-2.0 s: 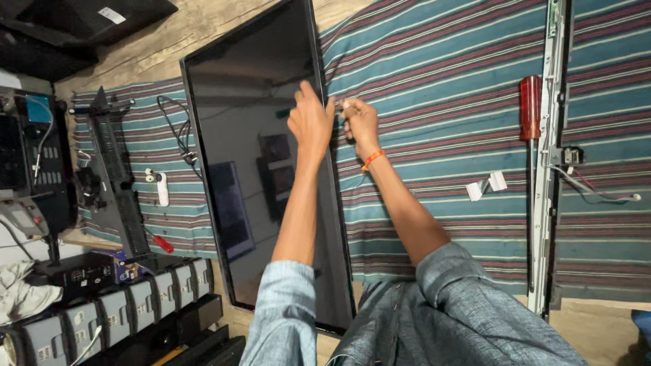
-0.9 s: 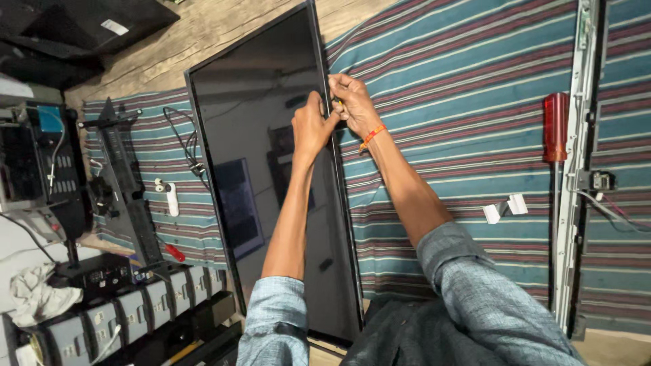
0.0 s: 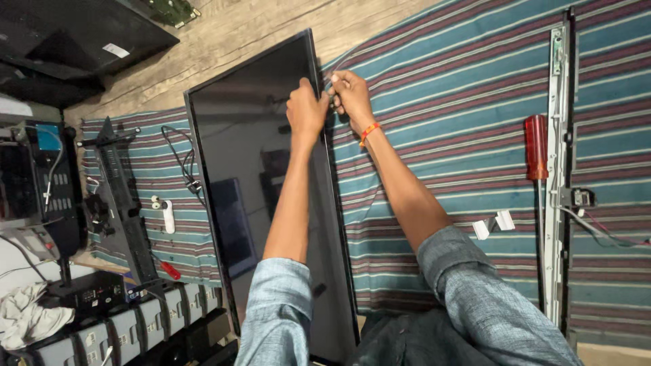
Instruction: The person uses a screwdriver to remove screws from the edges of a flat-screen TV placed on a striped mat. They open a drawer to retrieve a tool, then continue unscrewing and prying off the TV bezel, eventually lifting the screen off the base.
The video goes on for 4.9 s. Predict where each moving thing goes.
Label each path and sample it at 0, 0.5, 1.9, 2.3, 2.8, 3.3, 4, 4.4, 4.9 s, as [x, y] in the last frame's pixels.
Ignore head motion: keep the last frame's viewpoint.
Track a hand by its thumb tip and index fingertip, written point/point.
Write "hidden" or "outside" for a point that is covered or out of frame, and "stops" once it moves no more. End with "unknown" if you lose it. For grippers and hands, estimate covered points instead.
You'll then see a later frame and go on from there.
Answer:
black flat-screen TV: [271, 198] [277, 195] [259, 222] [290, 235] [268, 220] [268, 220] [268, 220] [301, 182] [318, 213]
small yellow-handled pry tool: [332, 91] [331, 96] [345, 230] [373, 275] [389, 294] [383, 310] outside [326, 351] outside
left hand: [327, 90]/[310, 90] [333, 90]/[315, 95] [307, 161]/[306, 152] outside outside [198, 347]/[198, 343] [173, 157]/[170, 153] [213, 42]/[212, 34] [217, 82]/[216, 86]
right hand: [332, 76]/[328, 77] [325, 70]/[321, 71] [328, 226]/[329, 219] [359, 257]/[357, 254] [377, 278]/[376, 275] [381, 297]/[378, 299] [305, 356]/[316, 340] [335, 347]/[351, 336] [392, 362]/[399, 355]

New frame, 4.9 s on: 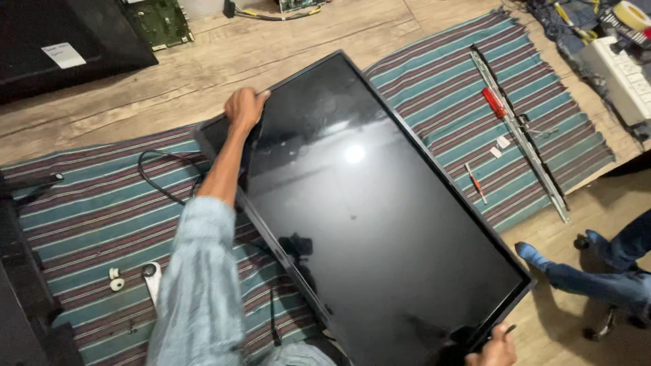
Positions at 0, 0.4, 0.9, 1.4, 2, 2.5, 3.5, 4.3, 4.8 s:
black flat-screen TV: [366, 219] [362, 251] [344, 259] [360, 257] [390, 307] [397, 322] [402, 321] [401, 321] [406, 335]
small yellow-handled pry tool: [503, 336] hidden hidden hidden outside hidden hidden hidden hidden
left hand: [268, 94]/[256, 102] [178, 257]/[170, 268] outside outside outside outside outside outside outside
right hand: [503, 321]/[500, 317] [515, 204]/[513, 213] [427, 159]/[425, 164] unknown

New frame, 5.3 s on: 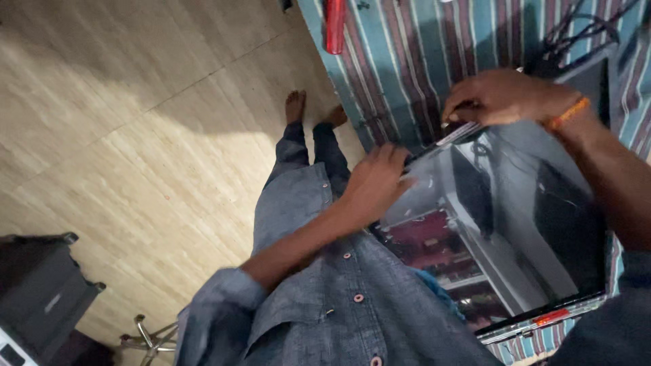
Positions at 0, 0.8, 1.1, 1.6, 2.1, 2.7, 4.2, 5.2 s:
black flat-screen TV: [503, 213] [504, 204] [505, 207] [505, 203] [506, 188] [504, 194] [579, 298] [564, 275]
small yellow-handled pry tool: [450, 122] [467, 97] hidden hidden hidden hidden [499, 5] [499, 5]
left hand: [410, 179]/[404, 158] [433, 161]/[427, 142] [436, 167]/[429, 146] [426, 162]/[418, 143] [425, 162]/[419, 141] [421, 163]/[414, 143] [491, 141]/[472, 123] [573, 95]/[553, 82]
right hand: [454, 118]/[446, 116] [451, 130]/[442, 131] [443, 141]/[434, 149] [454, 115]/[454, 120] [469, 108]/[469, 116] [448, 119]/[444, 122] [370, 248]/[404, 243] [427, 203]/[437, 209]

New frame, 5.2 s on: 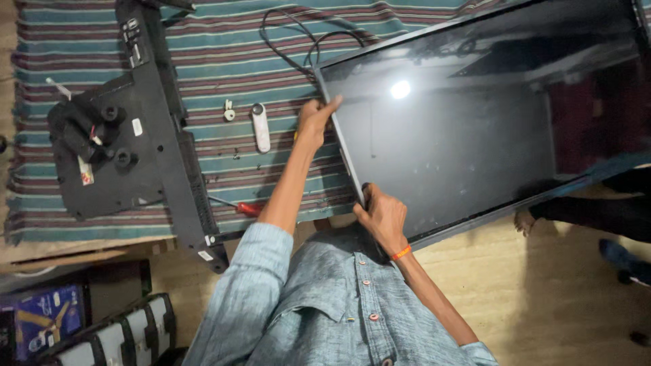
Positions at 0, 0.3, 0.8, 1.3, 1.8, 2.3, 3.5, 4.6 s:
black flat-screen TV: [493, 117] [484, 109] [499, 100] [506, 113] [520, 131] [502, 115] [479, 142] [407, 146]
small yellow-handled pry tool: [296, 135] [296, 135] [296, 135] [296, 135] [296, 135] [296, 135] hidden [371, 170]
left hand: [341, 102]/[335, 109] [336, 101]/[331, 102] [340, 103]/[332, 104] [355, 101]/[348, 101] [378, 108]/[364, 112] [365, 103]/[351, 117] [327, 137]/[316, 137] [324, 184]/[322, 189]
right hand: [357, 204]/[369, 199] [364, 187]/[375, 185] [413, 178]/[421, 174] [373, 173]/[383, 161] [438, 178]/[458, 171] [539, 170]/[547, 176] [542, 200]/[553, 201] [327, 177]/[322, 174]

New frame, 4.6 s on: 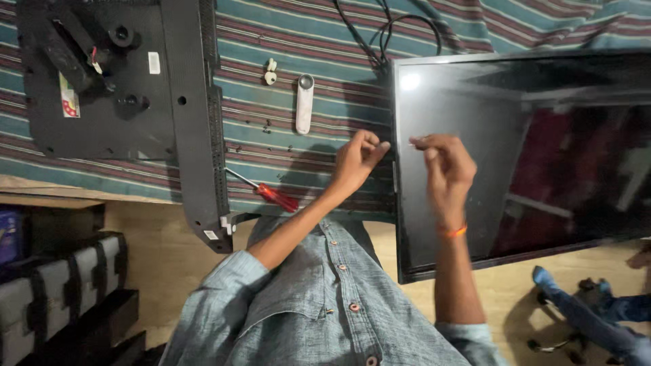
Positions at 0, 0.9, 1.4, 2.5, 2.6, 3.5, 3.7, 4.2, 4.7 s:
black flat-screen TV: [549, 158] [468, 126] [467, 113] [459, 111] [460, 110] [540, 185] [540, 217] [529, 215] [535, 212]
small yellow-handled pry tool: [423, 145] [418, 108] hidden hidden hidden [382, 150] hidden hidden hidden
left hand: [388, 146]/[379, 149] [431, 144]/[417, 138] [428, 142]/[415, 139] [415, 143]/[401, 133] [418, 143]/[404, 140] [427, 115]/[410, 115] [431, 120]/[412, 119] [428, 115]/[415, 115] [429, 109]/[417, 111]
right hand: [417, 146]/[416, 142] [420, 111]/[422, 120] [411, 114]/[410, 123] [403, 118]/[402, 123] [402, 117]/[404, 119] [382, 157]/[376, 150] [390, 146]/[392, 137] [402, 130]/[399, 123] [404, 120]/[407, 112]

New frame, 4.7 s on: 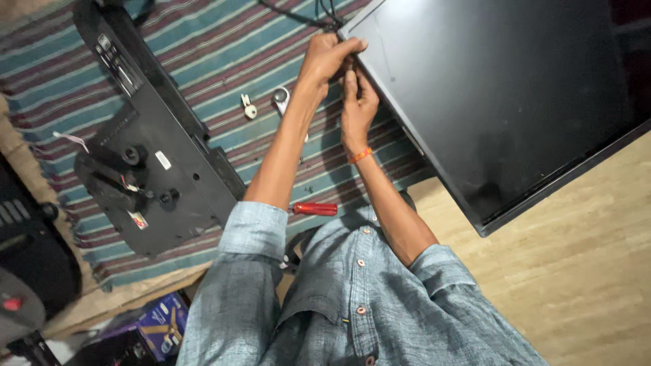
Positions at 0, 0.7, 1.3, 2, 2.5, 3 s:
black flat-screen TV: [514, 76] [513, 69] [513, 69] [544, 3] outside outside
small yellow-handled pry tool: hidden [351, 61] [349, 82] [346, 107] [526, 140] [516, 121]
left hand: [361, 42]/[352, 54] [363, 40]/[359, 44] [367, 36]/[361, 43] [368, 29]/[357, 38] [372, 25]/[361, 36] [369, 50]/[358, 53]
right hand: [351, 73]/[351, 61] [351, 70]/[352, 57] [352, 64]/[352, 52] [352, 105]/[348, 98] [504, 124]/[523, 113] [518, 128]/[514, 111]

